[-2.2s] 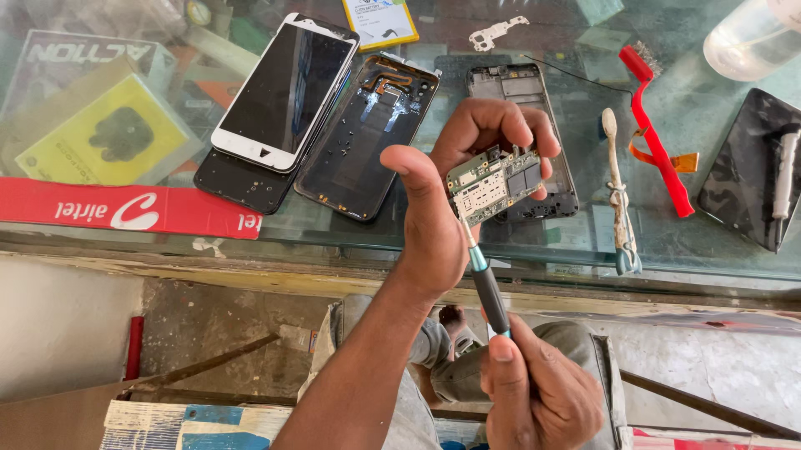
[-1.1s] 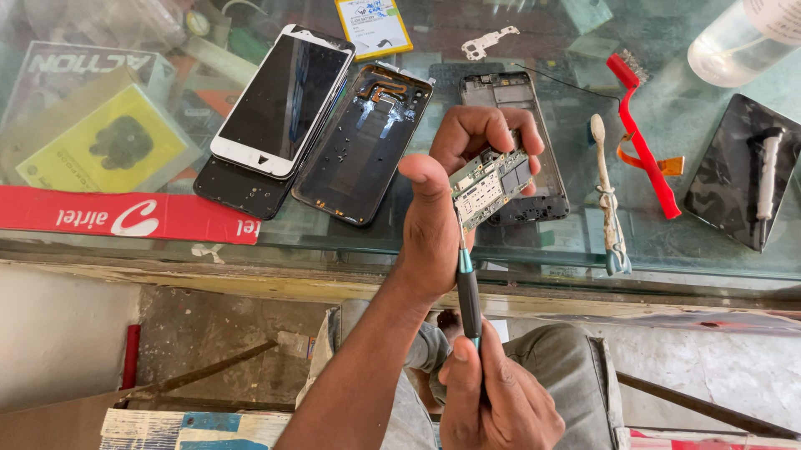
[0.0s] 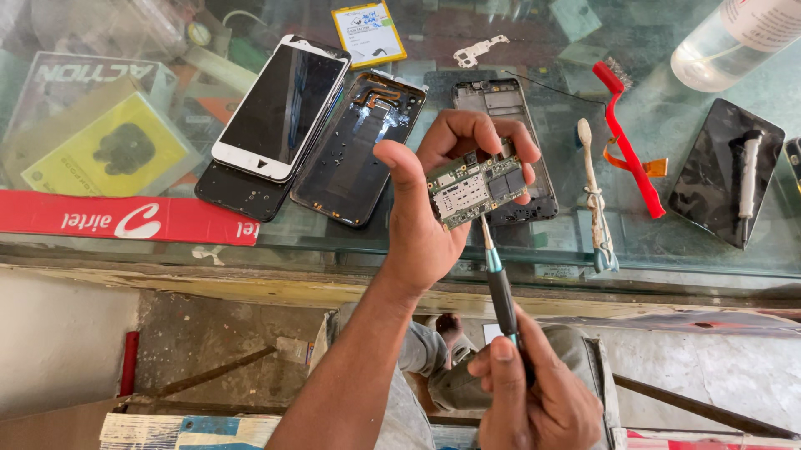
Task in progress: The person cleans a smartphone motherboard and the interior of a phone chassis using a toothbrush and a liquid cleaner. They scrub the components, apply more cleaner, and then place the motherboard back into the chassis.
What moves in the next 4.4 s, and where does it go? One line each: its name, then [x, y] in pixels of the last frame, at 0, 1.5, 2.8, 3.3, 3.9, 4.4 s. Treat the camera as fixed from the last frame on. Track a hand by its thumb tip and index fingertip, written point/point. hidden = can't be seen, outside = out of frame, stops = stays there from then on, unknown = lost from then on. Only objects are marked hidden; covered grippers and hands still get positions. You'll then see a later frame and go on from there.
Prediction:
black and teal screwdriver: [501, 295] [515, 293] [524, 298] [508, 298] [520, 299] [529, 278]
left hand: [374, 151]/[486, 167] [391, 160]/[503, 182] [385, 144]/[484, 169] [387, 145]/[485, 169] stops
right hand: [505, 336]/[516, 307] [526, 329]/[537, 301] [520, 316]/[543, 285] [506, 318]/[529, 285] [519, 317]/[539, 289] [525, 296]/[550, 267]

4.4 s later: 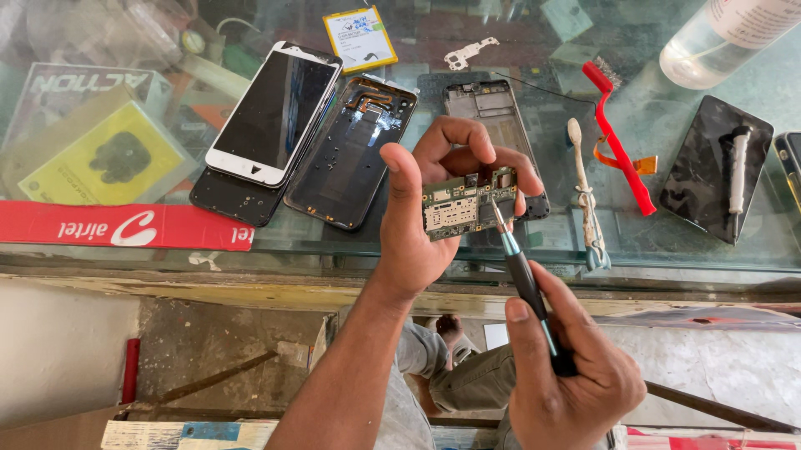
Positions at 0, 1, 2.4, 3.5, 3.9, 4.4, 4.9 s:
black and teal screwdriver: [523, 278] [519, 282] [517, 277] [515, 273] [577, 265] [499, 275] [504, 277]
left hand: [381, 150]/[478, 171] [384, 152]/[478, 171] [384, 155]/[478, 173] [408, 158]/[483, 174] [385, 152]/[474, 167] [375, 157]/[479, 171] [377, 159]/[480, 173]
right hand: [519, 295]/[544, 266] [512, 298]/[537, 272] [512, 294]/[538, 272] [506, 297]/[535, 274] [564, 290]/[597, 269] [494, 295]/[522, 264] [499, 295]/[526, 264]

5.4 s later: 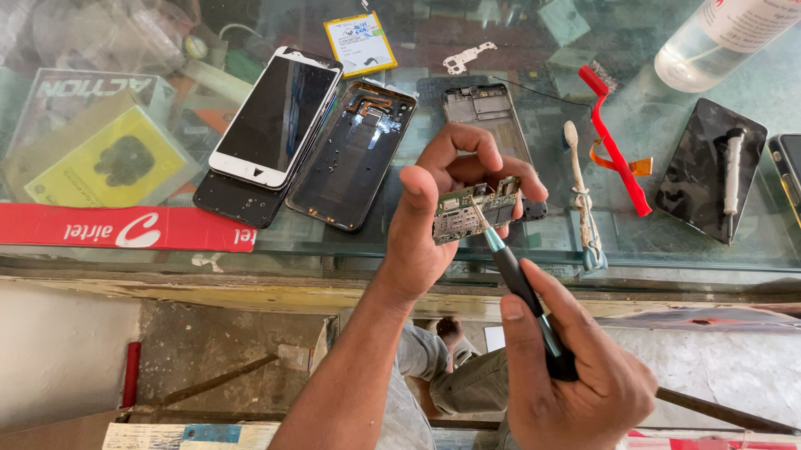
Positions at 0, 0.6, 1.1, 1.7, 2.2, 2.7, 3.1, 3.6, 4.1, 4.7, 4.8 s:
green smartphone motherboard: [474, 211] [480, 217] [476, 214] [474, 215] [475, 216] [477, 216] [474, 213] [472, 195] [465, 197] [467, 205] [472, 207]
black and teal screwdriver: [516, 278] [546, 276] [523, 298] [534, 283] [540, 280] [546, 275] [608, 285] [640, 218] [633, 208] stops
white toothbrush with blue bristles: [581, 198] [581, 198] [581, 198] [581, 198] [581, 198] [581, 198] [581, 198] [581, 198] [581, 198] [532, 272] [510, 280]
left hand: [401, 176]/[486, 176] [421, 200]/[496, 181] [378, 171]/[490, 178] [375, 172]/[489, 178] [374, 174]/[473, 197] [378, 176]/[474, 199] [380, 171]/[471, 192] [395, 155]/[470, 176] [365, 160]/[466, 173] [386, 164]/[475, 175] [388, 164]/[475, 176]
right hand: [512, 294]/[538, 264] [542, 290]/[582, 257] [518, 311]/[549, 286] [525, 297]/[566, 272] [534, 291]/[566, 271] [540, 284]/[570, 265] [606, 295]/[633, 282] [617, 235]/[634, 215] [558, 240]/[595, 202] [539, 300]/[519, 274] [523, 299]/[492, 284]

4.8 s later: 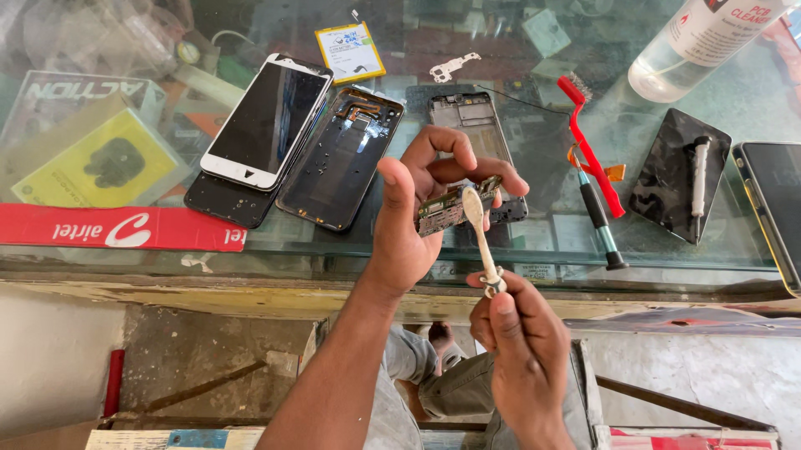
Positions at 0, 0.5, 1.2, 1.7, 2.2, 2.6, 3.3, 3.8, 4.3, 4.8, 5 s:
green smartphone motherboard: [456, 207] [455, 212] [459, 216] [459, 215] [462, 215] [461, 217] [451, 209] [448, 208] [446, 201] stops
white toothbrush with blue bristles: [493, 279] [483, 280] [484, 282] [499, 269] [496, 278] [500, 275] [449, 299] [482, 282] [506, 308] [447, 300] [453, 285]
left hand: [377, 166]/[460, 179] [374, 169]/[462, 178] [374, 172]/[467, 182] [368, 171]/[467, 180] [362, 168]/[468, 180] [365, 169]/[465, 178] [353, 166]/[457, 173] [357, 163]/[457, 170] [353, 157]/[449, 168] stops
right hand: [505, 296]/[476, 283] [496, 291]/[464, 286] [494, 292]/[460, 286] [515, 284]/[478, 280] [503, 292]/[474, 285] [511, 289]/[478, 284] [459, 305]/[436, 309] [495, 295]/[461, 294] [518, 303]/[518, 347] [469, 298]/[451, 334] [467, 293]/[450, 321]

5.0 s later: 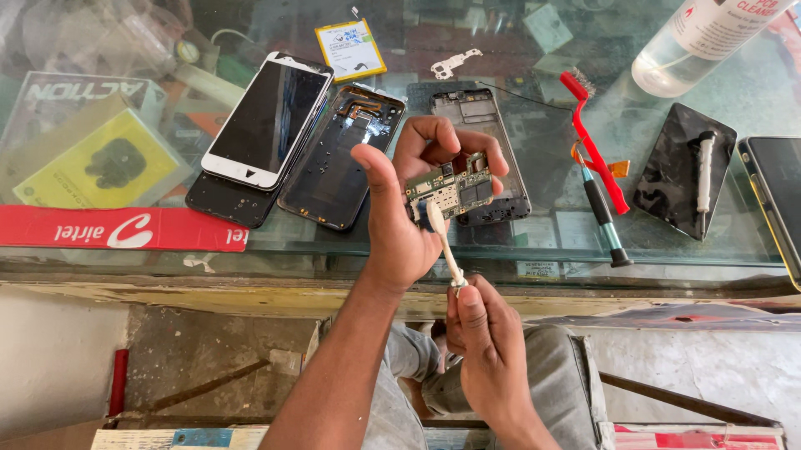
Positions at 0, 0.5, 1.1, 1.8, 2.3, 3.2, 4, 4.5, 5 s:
green smartphone motherboard: [448, 191] [449, 195] [463, 199] [457, 200] [500, 186] [457, 189] [459, 193] [453, 193] [444, 196]
white toothbrush with blue bristles: [458, 281] [457, 281] [508, 246] [580, 320] [547, 319] [582, 242] [548, 229] [532, 201] [532, 201]
gray metal phone chassis: [481, 145] [481, 145] [481, 145] [481, 145] [481, 145] [481, 145] [481, 145] [461, 135] [446, 119]
left hand: [353, 149]/[451, 160] [356, 153]/[450, 162] [362, 155]/[459, 164] [361, 155]/[462, 161] [378, 165]/[474, 155] [369, 144]/[484, 146] [364, 145]/[481, 148] [358, 142]/[473, 146] [347, 143]/[459, 141]
right hand: [472, 289]/[455, 318] [462, 289]/[460, 310] [493, 265]/[489, 294] [495, 283]/[543, 320] [501, 208]/[518, 272] [587, 249]/[550, 260] [534, 283]/[549, 241] [520, 259]/[546, 232] [713, 128]/outside

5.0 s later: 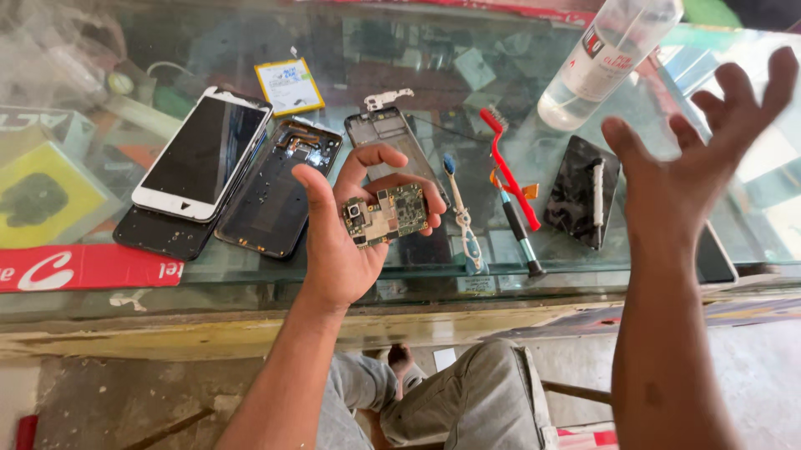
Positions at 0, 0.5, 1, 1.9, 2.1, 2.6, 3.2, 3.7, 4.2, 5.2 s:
green smartphone motherboard: [386, 215] [381, 216] [392, 213] [400, 205] [403, 206] [401, 207] [397, 204] stops
clear PCB cleaner spray bottle: [603, 59] [634, 17] [527, 415] [391, 367] [392, 368] [416, 342] [568, 239] [597, 33] [582, 44] [598, 38]
left hand: [292, 171]/[398, 166] [291, 171]/[396, 169] [310, 163]/[411, 166] [316, 155]/[417, 158] [319, 158]/[419, 158] [315, 159]/[416, 161] [316, 159]/[410, 161] [313, 161]/[407, 165] stops
right hand: [609, 151]/[744, 88] [601, 36]/outside [586, 371]/[635, 178] [422, 310]/[439, 197] [418, 323]/[431, 200] [425, 296]/[476, 195] [567, 216]/[751, 107] [604, 9]/outside outside [525, 249]/[538, 236]

